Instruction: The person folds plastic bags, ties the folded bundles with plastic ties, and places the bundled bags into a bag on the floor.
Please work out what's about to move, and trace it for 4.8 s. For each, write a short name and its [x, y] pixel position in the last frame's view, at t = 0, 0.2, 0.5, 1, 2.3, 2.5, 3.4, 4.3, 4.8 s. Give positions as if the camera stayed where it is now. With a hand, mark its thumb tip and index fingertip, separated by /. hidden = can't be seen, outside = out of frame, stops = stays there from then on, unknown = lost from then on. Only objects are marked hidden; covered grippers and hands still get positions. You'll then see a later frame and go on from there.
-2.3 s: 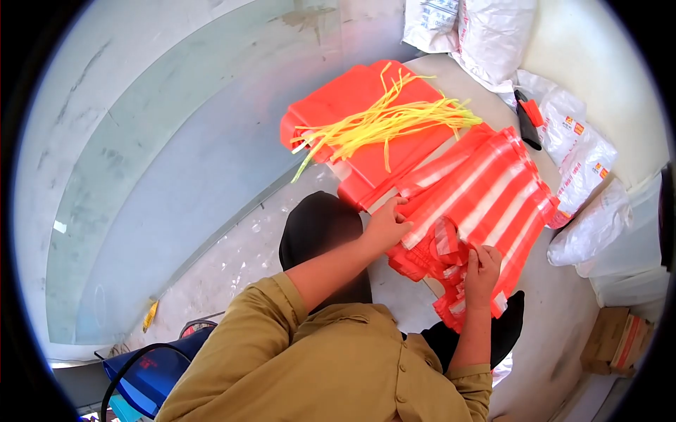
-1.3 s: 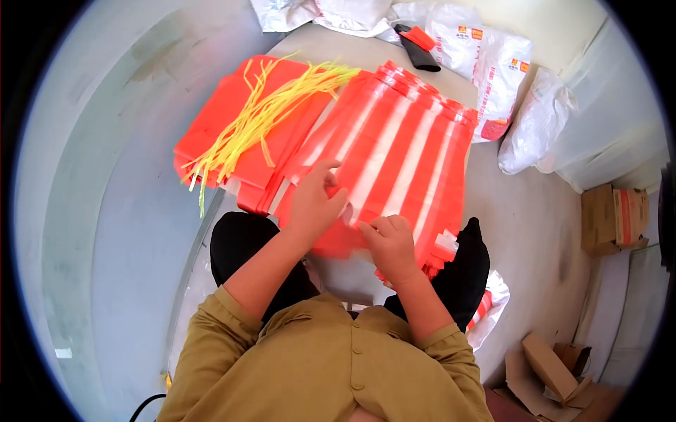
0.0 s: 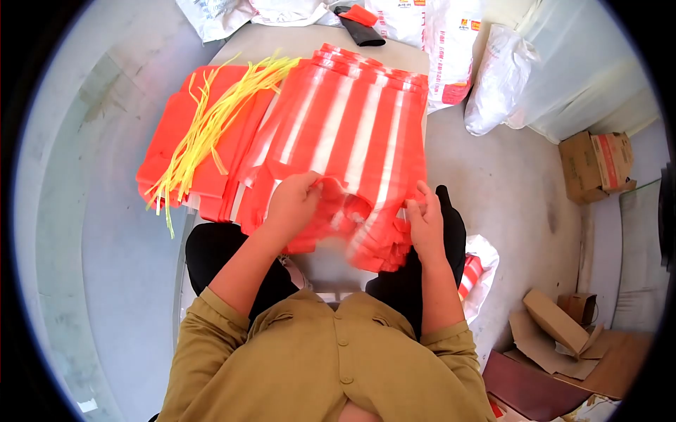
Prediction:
bunch of red and white striped plastic bags: [349, 148] [351, 147] [350, 149] [345, 152] [336, 136] [336, 136] [343, 129] stops
left hand: [321, 188]/[320, 184] [321, 184]/[320, 182] [320, 186]/[317, 186] [314, 207]/[319, 198] [315, 208]/[325, 197] [316, 203]/[325, 192] [320, 190]/[321, 179] [314, 204]/[328, 181] [319, 192]/[328, 179]
right hand: [411, 201]/[418, 183] [409, 195]/[417, 176] [399, 221]/[404, 196] [390, 264]/[385, 239] [346, 190]/[334, 179] [370, 190]/[364, 179] [341, 210]/[335, 195] [341, 207]/[334, 187] [343, 200]/[338, 180]

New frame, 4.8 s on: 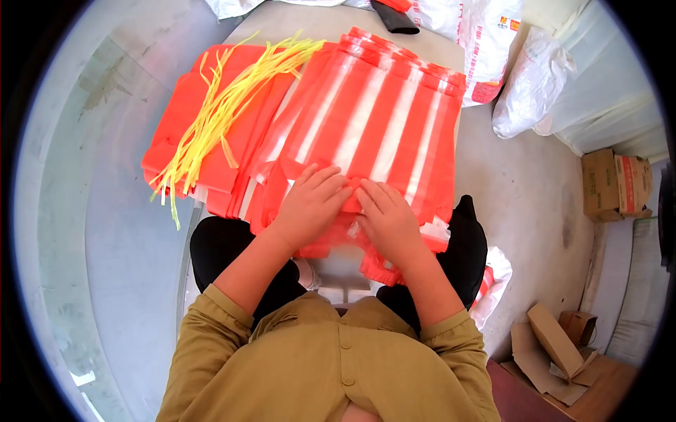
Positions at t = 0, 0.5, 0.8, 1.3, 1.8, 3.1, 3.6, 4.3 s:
bunch of red and white striped plastic bags: [373, 127] [372, 128] [369, 139] [370, 149] [377, 158] [375, 154] [380, 165] [377, 159]
left hand: [338, 200]/[349, 186] [309, 188]/[320, 170] [303, 205]/[304, 192] [300, 170]/[301, 165] [297, 170]/[298, 171] [286, 192]/[299, 173] [293, 181]/[291, 178] [305, 145]/[296, 131]
right hand: [364, 212]/[360, 190] [375, 210]/[367, 194] [389, 213]/[388, 207] [395, 178]/[397, 177] [435, 209]/[442, 188] [417, 222]/[431, 198] [446, 210]/[444, 201] [441, 170]/[446, 166]

